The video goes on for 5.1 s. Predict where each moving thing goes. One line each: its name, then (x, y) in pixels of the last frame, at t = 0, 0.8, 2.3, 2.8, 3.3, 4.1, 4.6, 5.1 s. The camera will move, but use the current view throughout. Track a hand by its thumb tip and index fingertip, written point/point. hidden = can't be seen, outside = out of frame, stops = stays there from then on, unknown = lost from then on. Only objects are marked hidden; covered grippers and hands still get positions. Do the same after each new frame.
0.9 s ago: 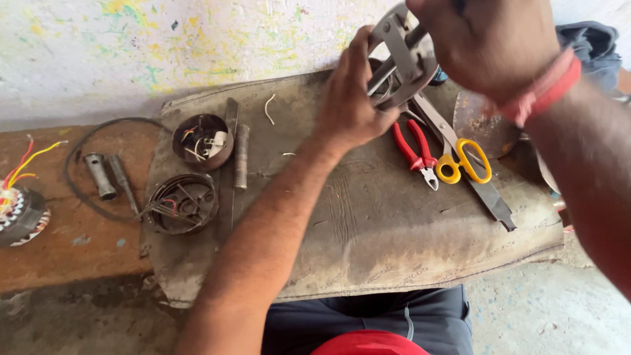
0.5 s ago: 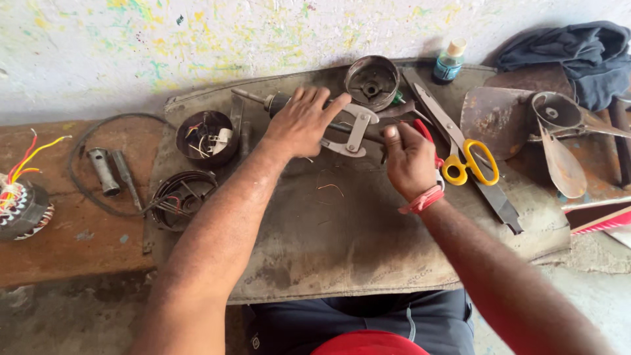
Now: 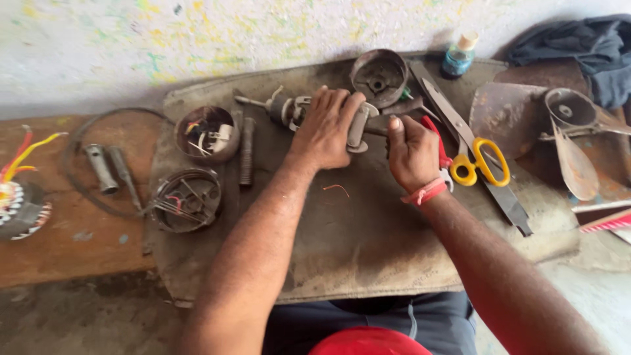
metal two-jaw bearing puller: (350, 125) (353, 136) (345, 137) (345, 130) (351, 125) (344, 117) (347, 122) (355, 127)
motor rotor with shaft: (279, 107) (281, 115) (270, 121) (274, 116) (272, 108) (279, 108) (278, 108) (285, 114)
left hand: (351, 148)/(362, 98) (353, 153)/(359, 102) (357, 157)/(359, 105) (356, 154)/(359, 100) (350, 132)/(359, 89) (357, 139)/(360, 84) (355, 146)/(362, 88) (358, 146)/(367, 92)
right hand: (394, 124)/(393, 141) (404, 123)/(397, 148) (406, 109)/(406, 117) (382, 160)/(377, 114) (392, 119)/(381, 134) (387, 159)/(374, 126) (373, 158)/(376, 123) (396, 94)/(389, 126)

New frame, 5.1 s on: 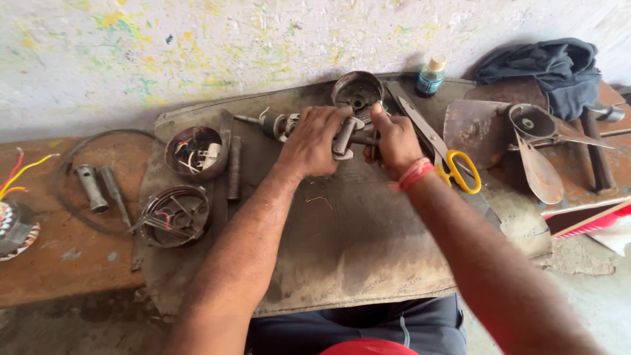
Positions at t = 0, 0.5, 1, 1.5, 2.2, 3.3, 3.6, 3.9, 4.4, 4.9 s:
metal two-jaw bearing puller: (340, 136) (334, 132) (334, 125) (338, 132) (333, 127) (336, 136) (331, 130) (337, 135) (362, 157) (371, 155)
motor rotor with shaft: (274, 125) (274, 121) (275, 117) (275, 117) (274, 119) (272, 120) (269, 117) (275, 122) (281, 113) (281, 113)
left hand: (344, 154)/(350, 104) (341, 150)/(347, 102) (342, 151)/(344, 96) (340, 150)/(348, 103) (339, 149)/(345, 100) (342, 156)/(345, 108) (340, 153)/(344, 99) (339, 154)/(352, 100) (368, 165)/(387, 129) (330, 138)/(314, 122)
right hand: (375, 105)/(371, 135) (370, 160)/(354, 120) (352, 146)/(361, 111) (378, 121)/(366, 129) (362, 169)/(360, 137) (371, 157)/(375, 112) (360, 155)/(356, 112) (365, 141)/(371, 133) (379, 167)/(367, 179) (408, 169)/(397, 165)

